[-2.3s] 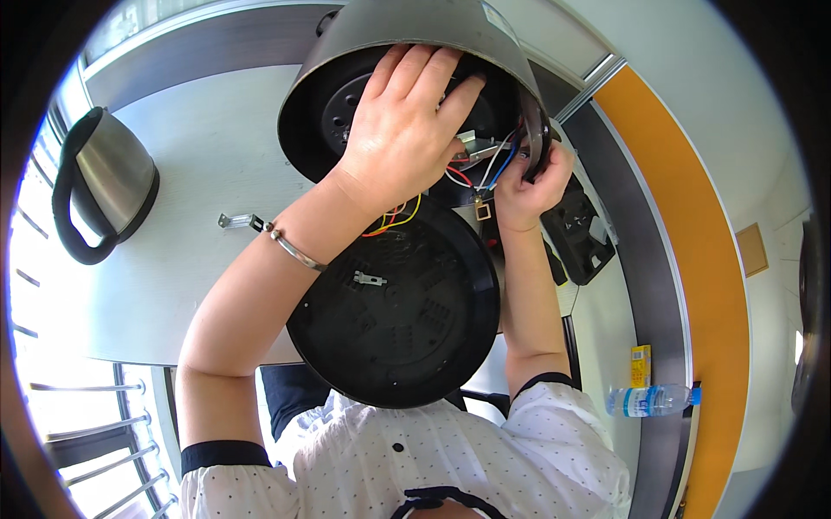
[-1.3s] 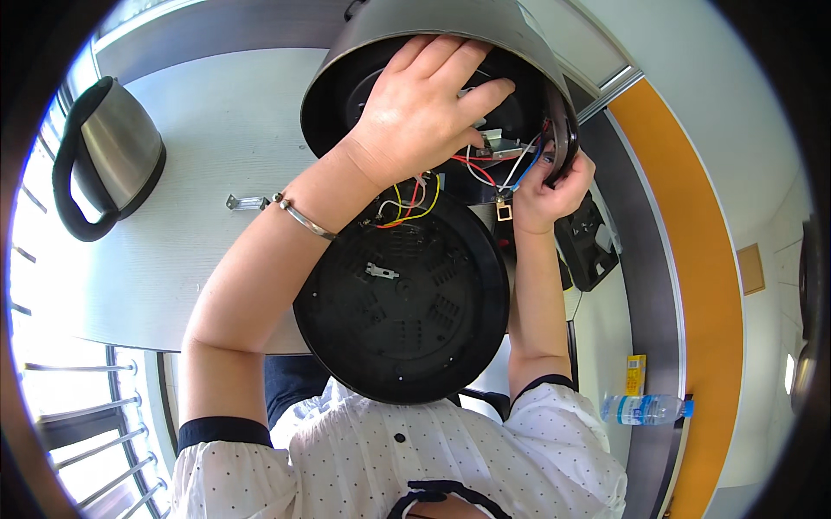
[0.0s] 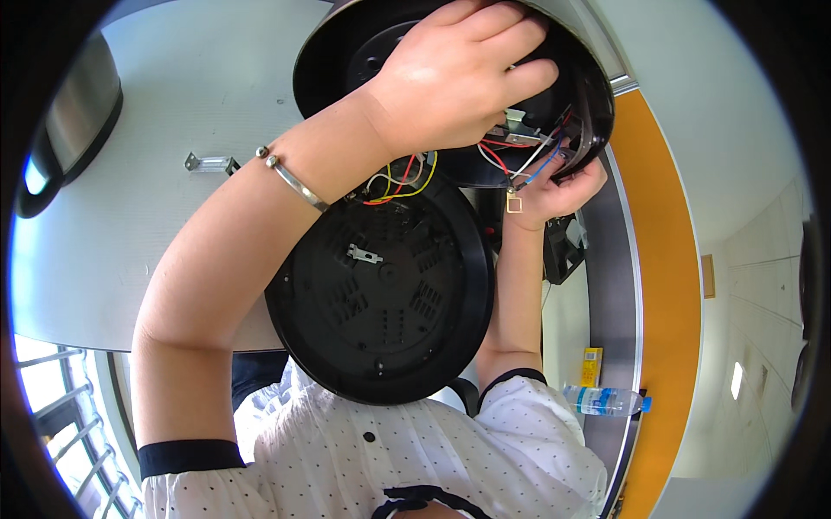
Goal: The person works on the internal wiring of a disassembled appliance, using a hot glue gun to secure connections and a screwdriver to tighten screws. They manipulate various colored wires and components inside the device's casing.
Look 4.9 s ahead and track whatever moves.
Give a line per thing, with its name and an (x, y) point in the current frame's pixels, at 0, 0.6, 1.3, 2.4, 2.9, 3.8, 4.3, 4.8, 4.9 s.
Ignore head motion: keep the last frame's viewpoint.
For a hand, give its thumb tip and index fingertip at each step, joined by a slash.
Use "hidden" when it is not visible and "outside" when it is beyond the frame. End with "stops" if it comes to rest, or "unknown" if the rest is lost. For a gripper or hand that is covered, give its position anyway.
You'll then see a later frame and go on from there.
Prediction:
dark gray rice cooker body: (451, 71) (457, 60) (475, 60) (497, 88) (497, 92) (506, 91) (501, 89) (498, 90) (519, 107)
left hand: (512, 100)/(553, 70) (501, 94)/(551, 54) (482, 99)/(536, 42) (461, 86)/(510, 16) (461, 84)/(497, 7) (449, 70)/(494, 3) (452, 76)/(494, 7) (460, 82)/(500, 10) unknown
right hand: (560, 143)/(582, 142) (555, 140)/(577, 141) (533, 145)/(572, 136) (527, 130)/(552, 127) (530, 129)/(558, 123) (512, 161)/(561, 160) (516, 140)/(567, 135) stops

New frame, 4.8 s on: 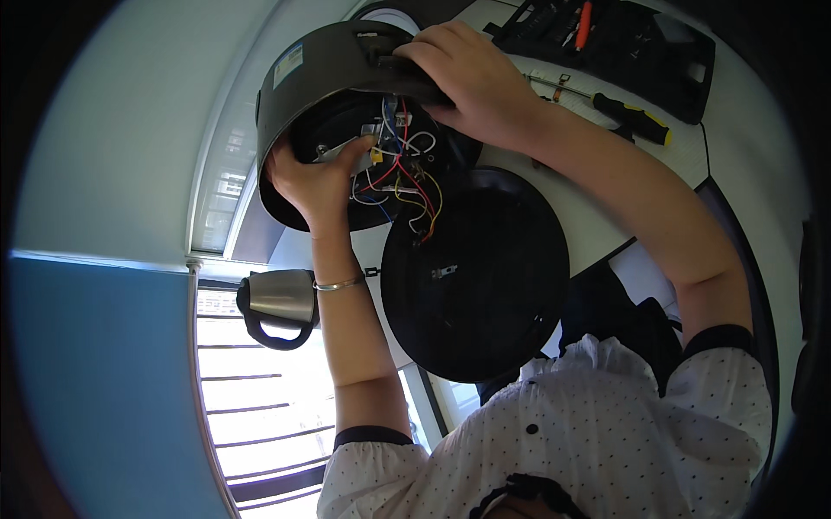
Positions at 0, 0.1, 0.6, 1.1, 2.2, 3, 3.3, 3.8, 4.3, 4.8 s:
right hand: (431, 98)/(399, 52) (431, 99)/(403, 51) (428, 140)/(420, 125) (418, 140)/(416, 128) (429, 146)/(400, 113) (432, 157)/(394, 115) (445, 149)/(405, 115) (444, 154)/(405, 119) (438, 160)/(399, 114) (444, 155)/(410, 129)

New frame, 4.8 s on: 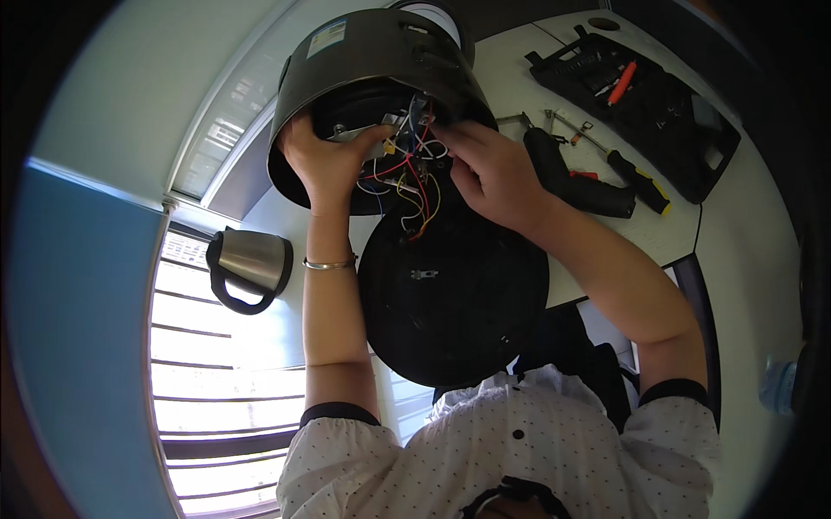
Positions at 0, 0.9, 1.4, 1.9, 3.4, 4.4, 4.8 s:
dark gray rice cooker body: (379, 106) (366, 111) (362, 115) (367, 114) (375, 110) (363, 115) (358, 116)
right hand: (457, 165)/(434, 132) (438, 127)/(438, 118) (454, 129)/(435, 114) (446, 128)/(438, 117) (555, 105)/(552, 91) (582, 109)/(575, 106) (592, 94)/(585, 86)

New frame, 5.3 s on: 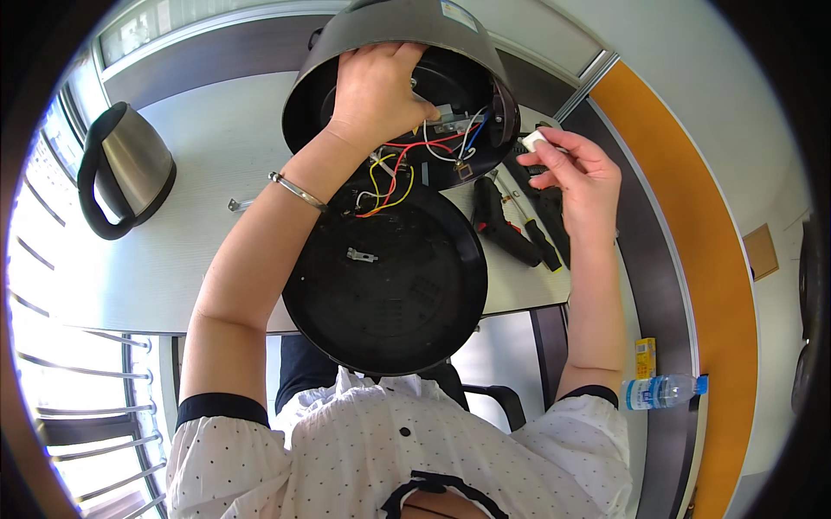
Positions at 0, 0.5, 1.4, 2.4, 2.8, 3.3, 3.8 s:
small white plastic part: (532, 140) (471, 127) (461, 104) (464, 100) (462, 105) stops
left hand: (429, 106)/(429, 44) (429, 101)/(436, 44) (428, 94)/(443, 46) (425, 86)/(440, 44) stops
right hand: (542, 142)/(539, 128) (477, 131)/(474, 118) (473, 109)/(468, 104) (474, 103)/(474, 96) (477, 106)/(470, 98) stops

